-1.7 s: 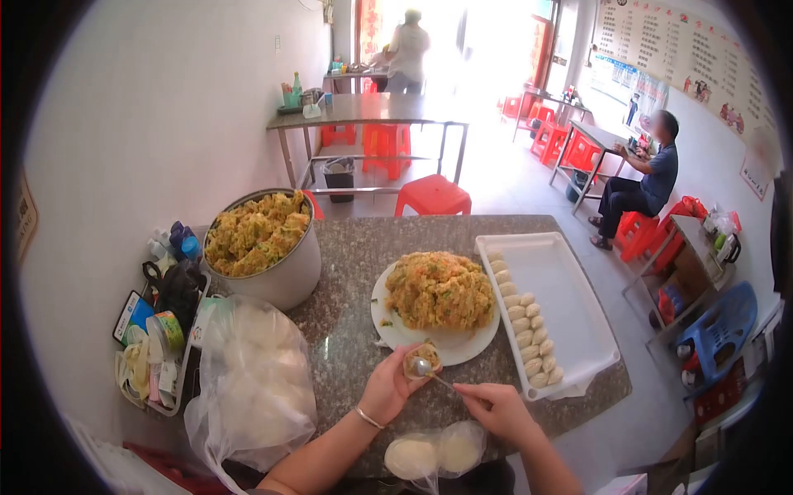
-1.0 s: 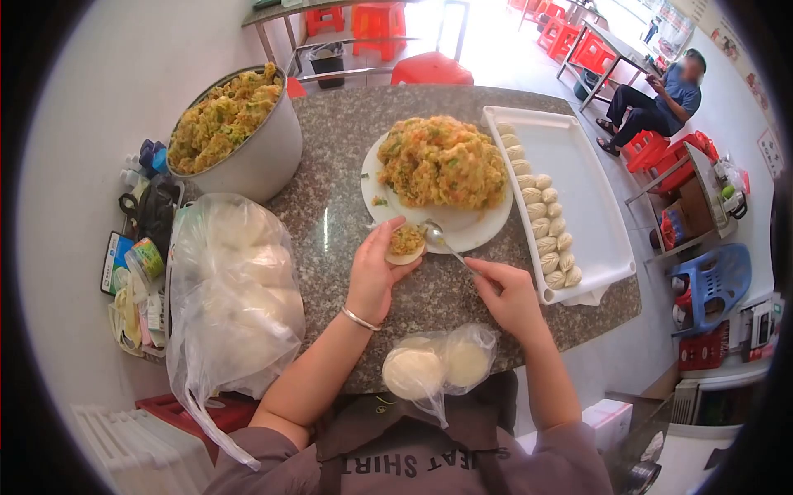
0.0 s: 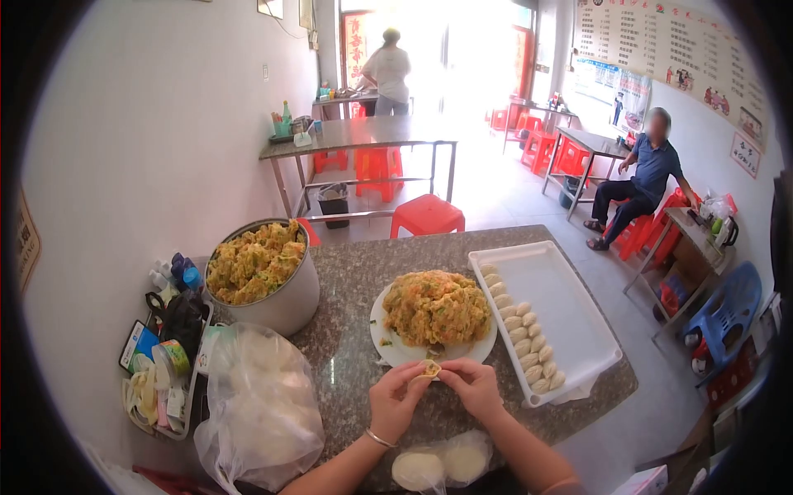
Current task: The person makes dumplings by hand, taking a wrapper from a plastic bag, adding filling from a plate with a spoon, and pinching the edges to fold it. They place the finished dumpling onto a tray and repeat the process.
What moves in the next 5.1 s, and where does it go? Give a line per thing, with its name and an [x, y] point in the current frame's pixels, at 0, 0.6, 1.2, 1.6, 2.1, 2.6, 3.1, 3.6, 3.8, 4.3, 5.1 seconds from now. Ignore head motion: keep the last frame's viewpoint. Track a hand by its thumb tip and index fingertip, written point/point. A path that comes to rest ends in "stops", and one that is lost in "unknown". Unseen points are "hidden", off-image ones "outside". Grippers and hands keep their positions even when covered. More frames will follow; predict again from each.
dumpling (wrapper with filling): [429, 370] [435, 377] [443, 384] [445, 381] [443, 385] [445, 387] [451, 387] stops
left hand: [425, 381]/[424, 366] [428, 383]/[429, 375] [432, 388]/[431, 382] [431, 387]/[428, 376] [430, 385]/[428, 376] [431, 387]/[427, 381] [435, 391]/[434, 381] stops

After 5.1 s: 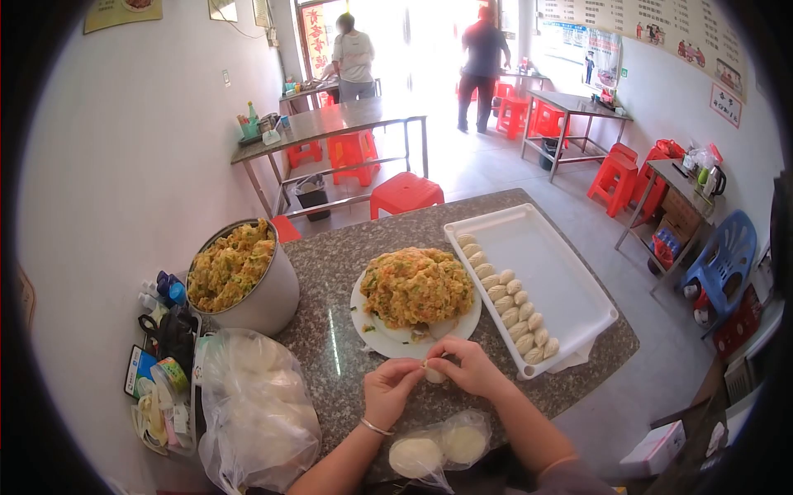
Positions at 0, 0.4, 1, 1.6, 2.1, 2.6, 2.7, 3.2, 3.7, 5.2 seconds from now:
dumpling (wrapper with filling): [434, 372] [431, 371] [428, 372] [422, 370] [429, 364] [427, 369] [433, 373] [499, 264] stops
small clear plastic bag: [440, 449] [440, 449] [440, 449] [440, 449] [440, 449] [440, 449] [440, 449] [440, 449] [440, 449] [470, 441]
left hand: [420, 371]/[420, 364] [418, 369]/[416, 362] [418, 370]/[416, 361] [413, 367]/[414, 361] [413, 364]/[426, 350] [408, 358]/[422, 346] [413, 361]/[423, 348] [408, 361]/[424, 354] [412, 363]/[425, 358] [459, 458]/[466, 437]
right hand: [432, 363]/[432, 358] [430, 361]/[432, 356] [426, 363]/[429, 360] [424, 363]/[427, 359] [439, 347]/[435, 340] [429, 377]/[423, 352] [435, 386]/[426, 359] [494, 255]/[501, 257] [486, 380]/[483, 380] [507, 394]/[503, 389]

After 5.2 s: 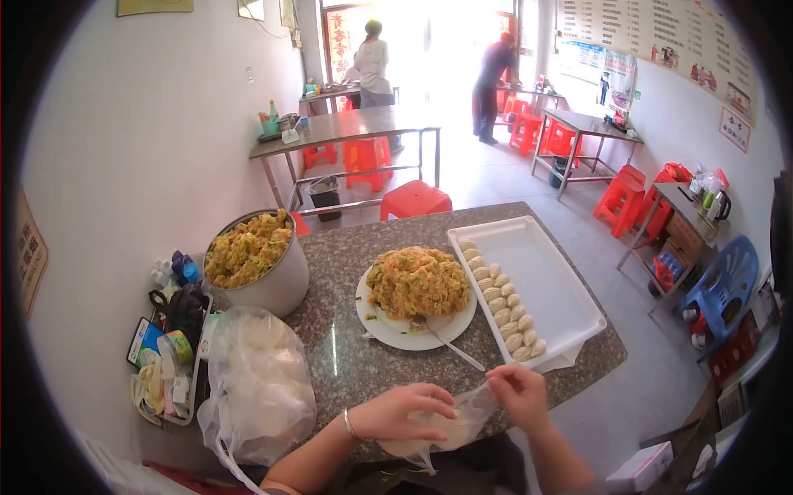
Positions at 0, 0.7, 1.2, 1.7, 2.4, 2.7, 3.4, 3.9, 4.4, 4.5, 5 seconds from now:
small clear plastic bag: [455, 423] [447, 424] [439, 428] [431, 418] [435, 412] [436, 410] [436, 408] [433, 416] [431, 411] [432, 415] [416, 448]
thick stack of round wrappers: [406, 443] [406, 443] [406, 443] [401, 435] [405, 429] [405, 429] [406, 429] [402, 436] [410, 424] [421, 418] [435, 380]
short stack of round wrappers: [451, 432] [445, 432] [424, 440] stops
left hand: [443, 435]/[451, 417] [386, 426]/[391, 419] [390, 431]/[393, 424] [399, 458]/[390, 411] [413, 457]/[393, 414] [411, 455]/[392, 413] [412, 454]/[389, 412] [409, 447]/[393, 411] [409, 441]/[395, 407] [404, 443]/[395, 411] [433, 412]/[422, 364]
right hand: [492, 381]/[488, 377] [495, 381]/[491, 379] [434, 436]/[421, 429] [405, 435]/[416, 424] [423, 429]/[423, 422] [419, 447]/[432, 433] [407, 428]/[421, 415] [394, 447]/[399, 416] [408, 445]/[412, 411] [418, 437]/[425, 402] [437, 404]/[446, 368]

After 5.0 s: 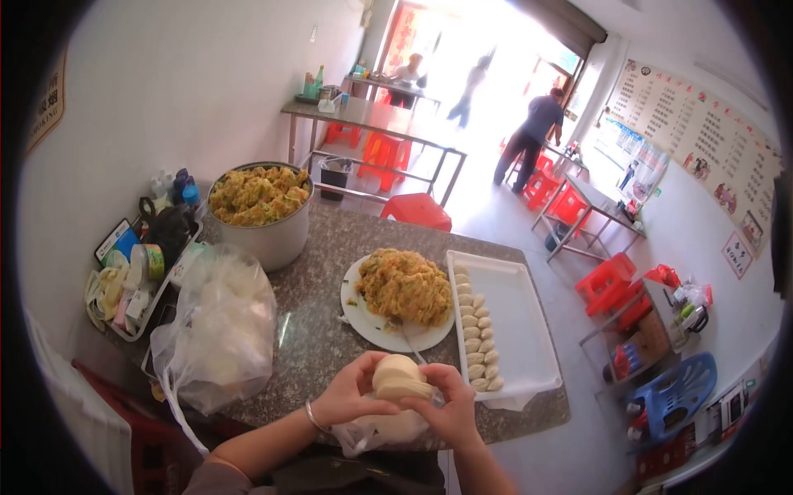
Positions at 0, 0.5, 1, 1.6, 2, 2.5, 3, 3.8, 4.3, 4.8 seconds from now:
thick stack of round wrappers: [400, 380] [402, 382] [404, 385] [405, 386] [407, 393] [410, 393] [407, 397] [404, 395] stops
left hand: [397, 408]/[397, 360] [404, 404]/[396, 366] [406, 404]/[401, 370] [406, 405]/[402, 370] [408, 412]/[404, 378] [411, 411]/[405, 376] [406, 414]/[405, 381] stops

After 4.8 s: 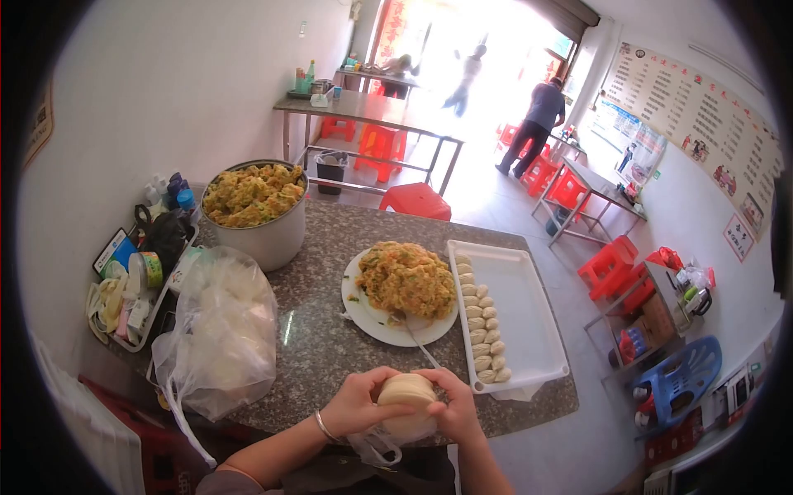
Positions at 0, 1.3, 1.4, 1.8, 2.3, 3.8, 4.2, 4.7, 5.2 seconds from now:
metal spoon: [421, 346] [421, 346] [421, 346] [421, 346] [421, 346] [393, 316] [406, 327] [394, 343] [397, 336]
thick stack of round wrappers: [406, 394] [425, 384] [428, 386] [428, 404] [406, 417] stops
round dumpling wrapper: hidden hidden hidden hidden [418, 403] [383, 361] [380, 354] [378, 341] [376, 339]
left hand: [409, 412]/[407, 380] [423, 408]/[416, 375] [421, 409]/[414, 372] [377, 452]/[377, 444] [408, 405]/[412, 391] [375, 355]/[389, 351] [371, 348]/[385, 345] [354, 323]/[383, 329] [352, 320]/[381, 331]
right hand: [411, 401]/[420, 379] [427, 380]/[430, 368] [434, 378]/[439, 363] [447, 383]/[437, 378] [407, 408]/[430, 382] [410, 335]/[405, 323] [428, 348]/[424, 338] [417, 374]/[412, 362] [420, 359]/[415, 349]

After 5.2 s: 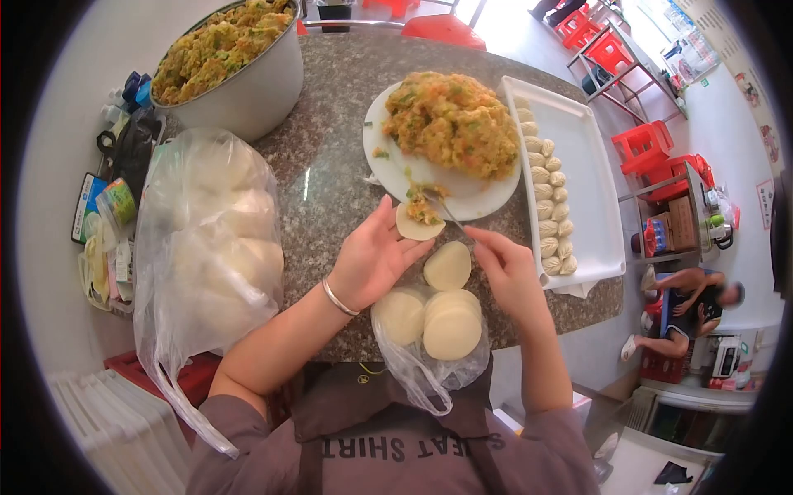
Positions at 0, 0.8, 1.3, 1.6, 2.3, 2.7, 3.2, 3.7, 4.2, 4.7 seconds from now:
metal spoon: [454, 219] [450, 233] [452, 230] [450, 243] [462, 199] [466, 208] [463, 202] stops
round dumpling wrapper: [420, 220] [415, 222] [412, 224] [413, 233] [406, 210] [422, 216] [423, 224] [434, 228] [442, 229] [443, 233]
left hand: [384, 195]/[426, 204] [391, 206]/[416, 204] [396, 212]/[414, 208] [398, 214]/[421, 211] [417, 224]/[409, 186] [412, 221]/[418, 191] [428, 239]/[422, 193] [432, 249]/[428, 205] [431, 246]/[437, 228] [431, 243]/[438, 232]
right hand: [480, 247]/[472, 231] [478, 266]/[470, 246] [479, 264]/[472, 243] [485, 279]/[475, 259] [483, 234]/[478, 218] [474, 240]/[477, 220] [459, 245]/[459, 229] [448, 244]/[449, 227] [459, 239]/[458, 232] [458, 242]/[461, 235]

